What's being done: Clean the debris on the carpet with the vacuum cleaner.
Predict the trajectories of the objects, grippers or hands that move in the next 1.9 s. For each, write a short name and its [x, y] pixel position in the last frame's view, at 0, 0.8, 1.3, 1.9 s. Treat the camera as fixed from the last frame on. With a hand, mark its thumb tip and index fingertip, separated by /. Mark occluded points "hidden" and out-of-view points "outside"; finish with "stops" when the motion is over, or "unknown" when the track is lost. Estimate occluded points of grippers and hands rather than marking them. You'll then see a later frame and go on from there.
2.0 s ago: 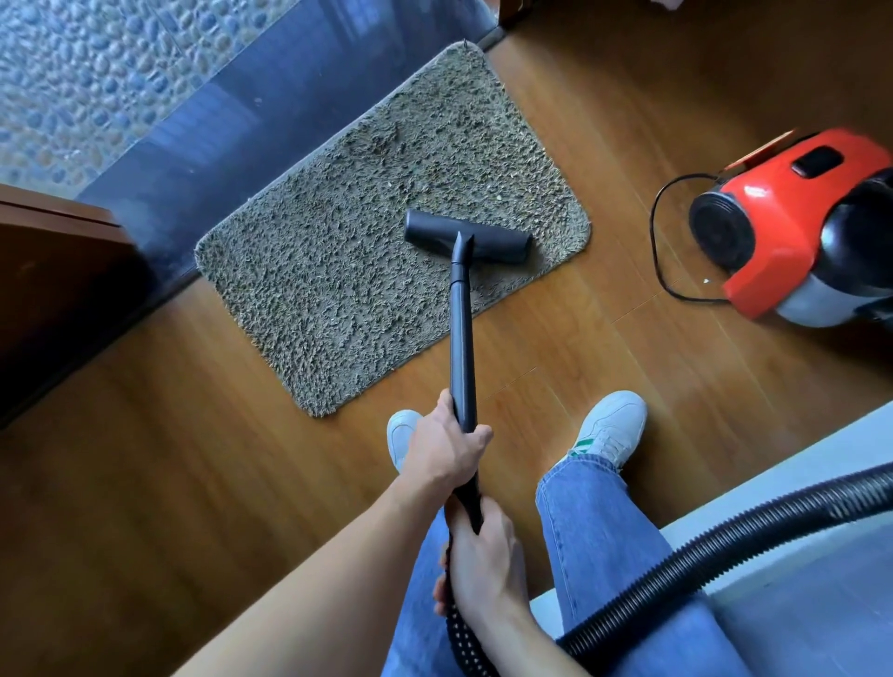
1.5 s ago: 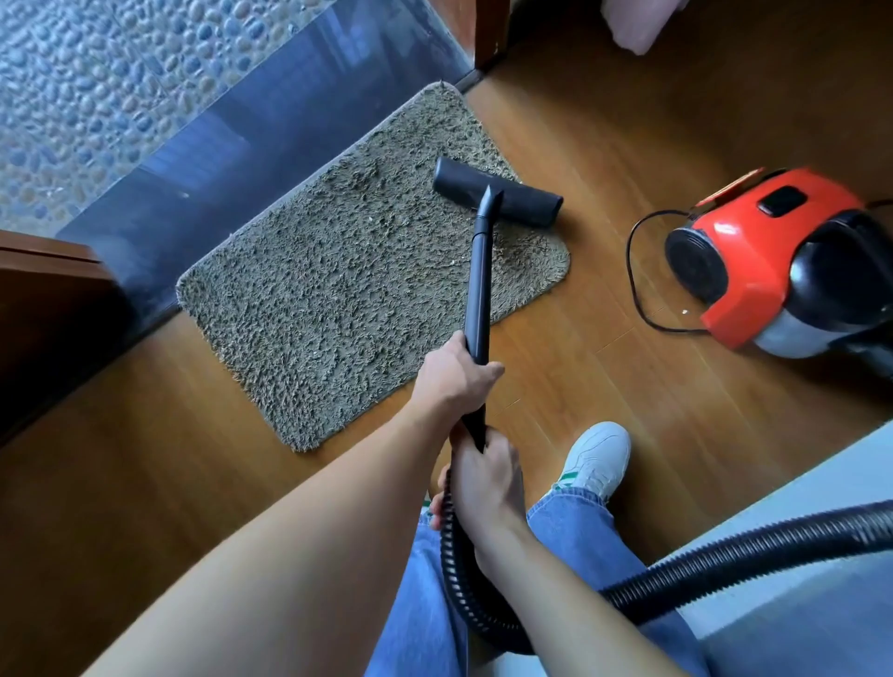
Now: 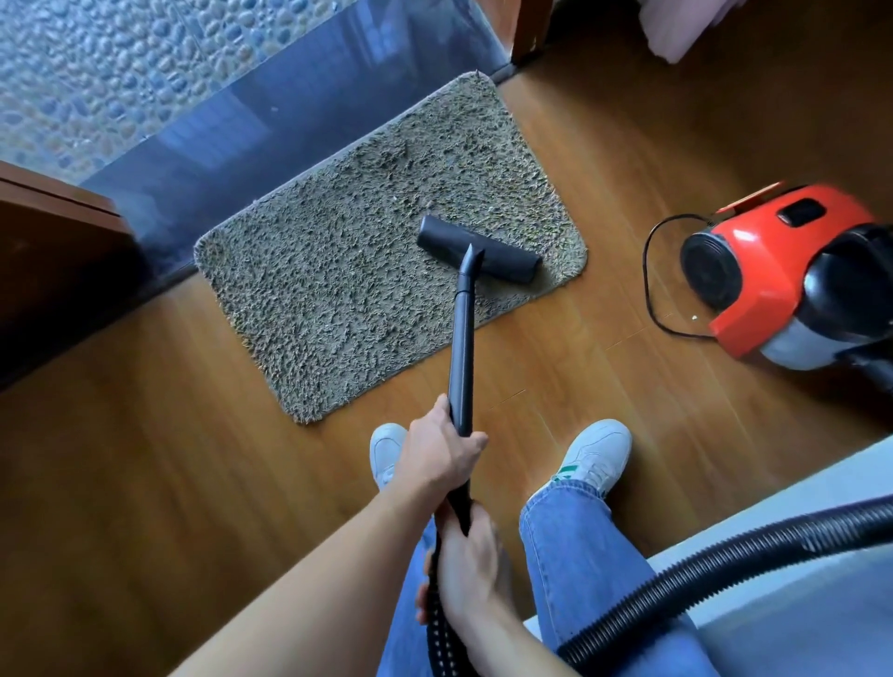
black vacuum wand with floor nozzle and hose: [462, 374] [502, 308] [434, 351] [377, 273]
left hand: [477, 432]/[454, 426] [521, 354]/[494, 355] [477, 393]/[460, 399] [421, 314]/[409, 316]
right hand: [444, 495]/[433, 516] [502, 407]/[501, 444] [466, 460]/[473, 482] [389, 369]/[395, 387]

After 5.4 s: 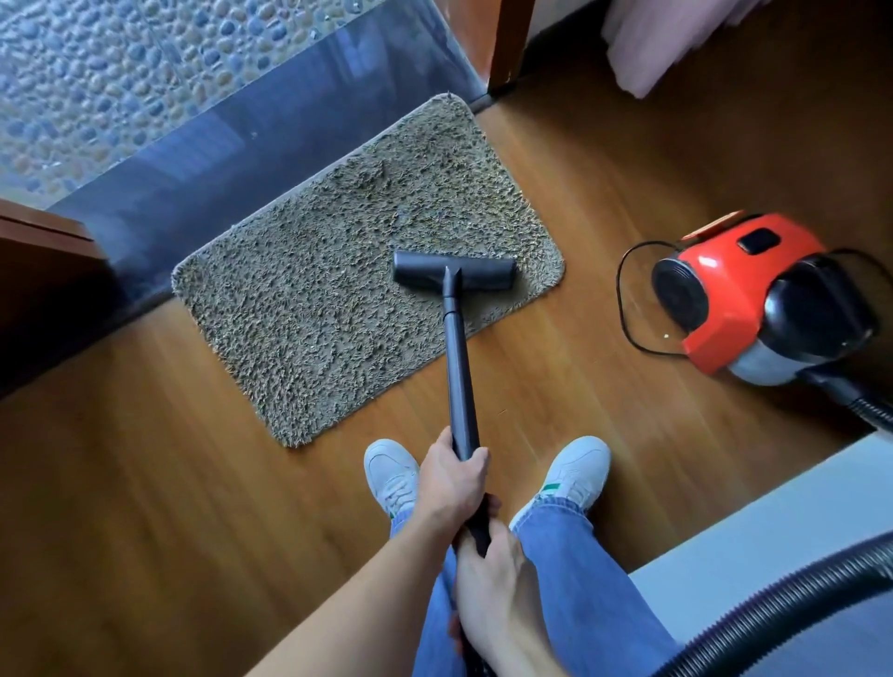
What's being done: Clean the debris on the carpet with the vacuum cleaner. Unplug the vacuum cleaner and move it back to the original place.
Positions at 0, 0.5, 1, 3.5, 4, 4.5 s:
black vacuum wand with floor nozzle and hose: [460, 391] [470, 304] [568, 274] [799, 167] [810, 160] [831, 148]
left hand: [485, 450]/[472, 458] [490, 362]/[480, 367] [563, 329]/[557, 273] [859, 176]/[852, 164] [871, 168]/[859, 162] outside/[885, 151]

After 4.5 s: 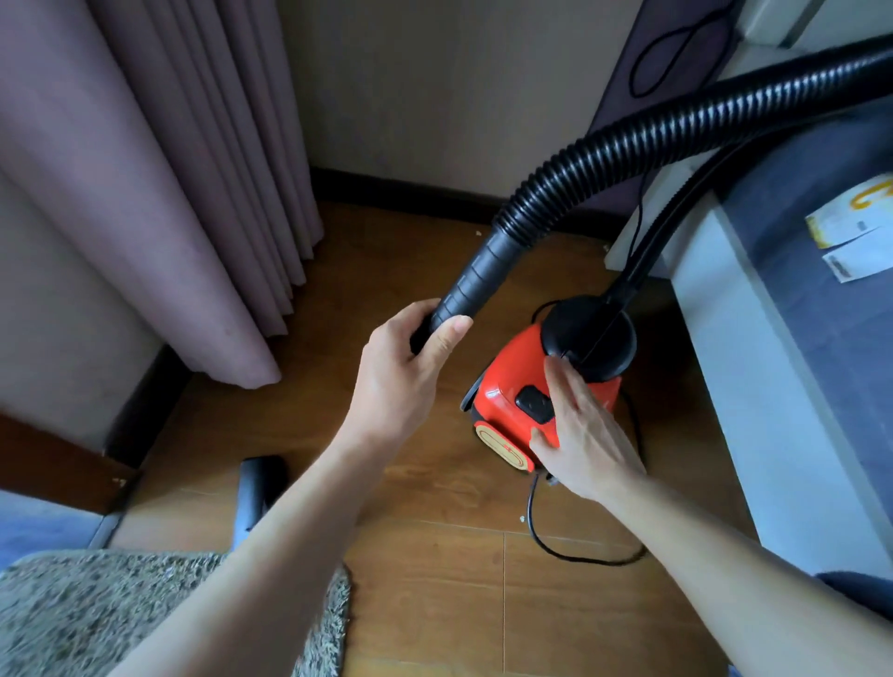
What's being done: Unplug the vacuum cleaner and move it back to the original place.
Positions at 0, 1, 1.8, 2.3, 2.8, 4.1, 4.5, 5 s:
red canister vacuum cleaner: [547, 382] [542, 368] [532, 282] [548, 241] [562, 193] stops
black vacuum wand with floor nozzle and hose: [416, 342] [517, 223] [485, 88] [538, 88] [538, 76] outside outside outside
left hand: [464, 314]/[456, 308] [564, 126]/[540, 139] [512, 53]/[510, 45] [556, 51]/[561, 36] [556, 42]/[557, 38] outside outside outside
right hand: [528, 428]/[543, 359] [557, 323]/[595, 277] [541, 232]/[557, 204] [545, 205]/[559, 185] [594, 116]/[613, 96] outside outside outside

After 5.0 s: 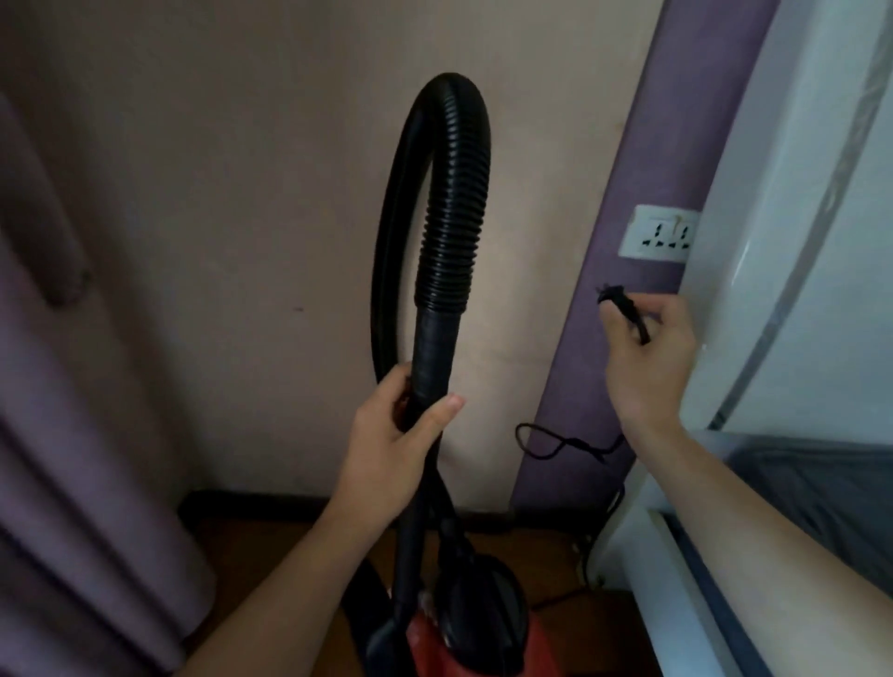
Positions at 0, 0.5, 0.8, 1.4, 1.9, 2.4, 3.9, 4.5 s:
red canister vacuum cleaner: [481, 635] [481, 635] [481, 635] [474, 673] outside outside hidden hidden
black vacuum wand with floor nozzle and hose: [420, 454] [375, 560] [372, 586] [372, 590] [370, 591] [362, 593] hidden hidden
black power plug with cord: [615, 297] [545, 528] [517, 559] [494, 564] [496, 568] [499, 557] hidden hidden
left hand: [459, 401]/[454, 384] [401, 497]/[394, 500] [394, 524]/[386, 514] [397, 534]/[388, 523] [386, 531]/[380, 520] [369, 525]/[373, 508] unknown
right hand: [614, 306]/[626, 307] [544, 537]/[532, 537] [518, 560]/[506, 572] [460, 602]/[487, 572] [469, 598]/[482, 580] [469, 575]/[480, 568] unknown

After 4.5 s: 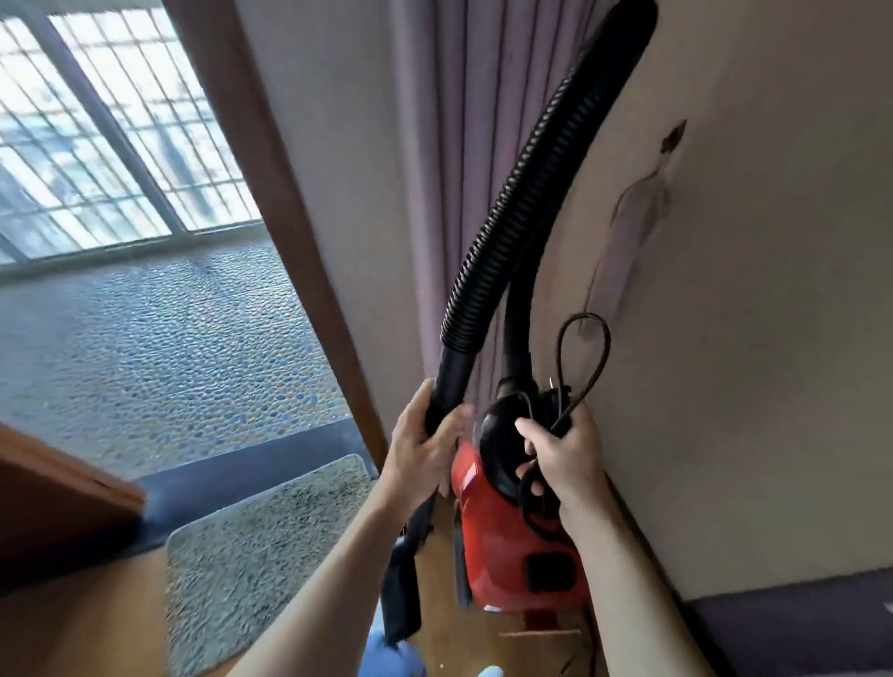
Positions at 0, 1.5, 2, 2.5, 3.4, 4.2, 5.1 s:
red canister vacuum cleaner: [516, 514] outside outside outside outside hidden hidden
black vacuum wand with floor nozzle and hose: [433, 454] outside outside outside hidden hidden hidden
black power plug with cord: [557, 399] outside outside outside hidden hidden hidden
left hand: [469, 402]/[465, 401] outside outside outside unknown
right hand: [521, 423]/[534, 416] outside outside outside unknown

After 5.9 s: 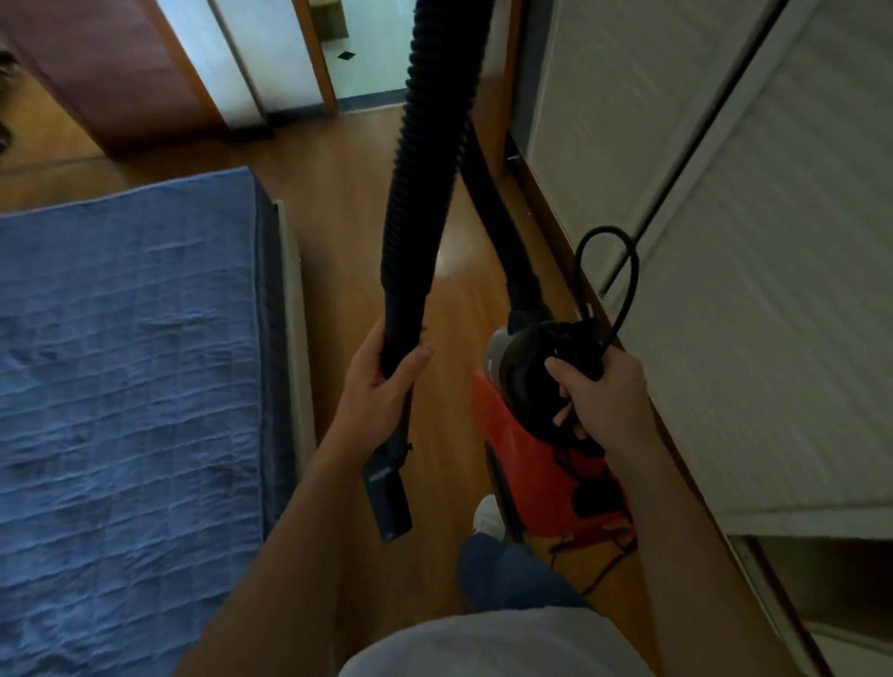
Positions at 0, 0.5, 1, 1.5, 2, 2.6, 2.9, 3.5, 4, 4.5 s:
red canister vacuum cleaner: [550, 436] [522, 267] [438, 148] [405, 72] outside outside outside outside outside outside
black vacuum wand with floor nozzle and hose: [396, 391] [392, 223] [324, 113] [297, 27] outside outside outside outside outside outside
black power plug with cord: [587, 334] [536, 184] [449, 79] [416, 9] outside outside outside outside outside outside
left hand: [431, 343]/[431, 330] [408, 181]/[409, 183] [335, 79]/[336, 81] outside outside outside outside outside outside outside
right hand: [554, 360]/[561, 376] [511, 210]/[516, 216] [435, 104]/[438, 106] [405, 34]/[409, 34] outside outside outside outside outside outside

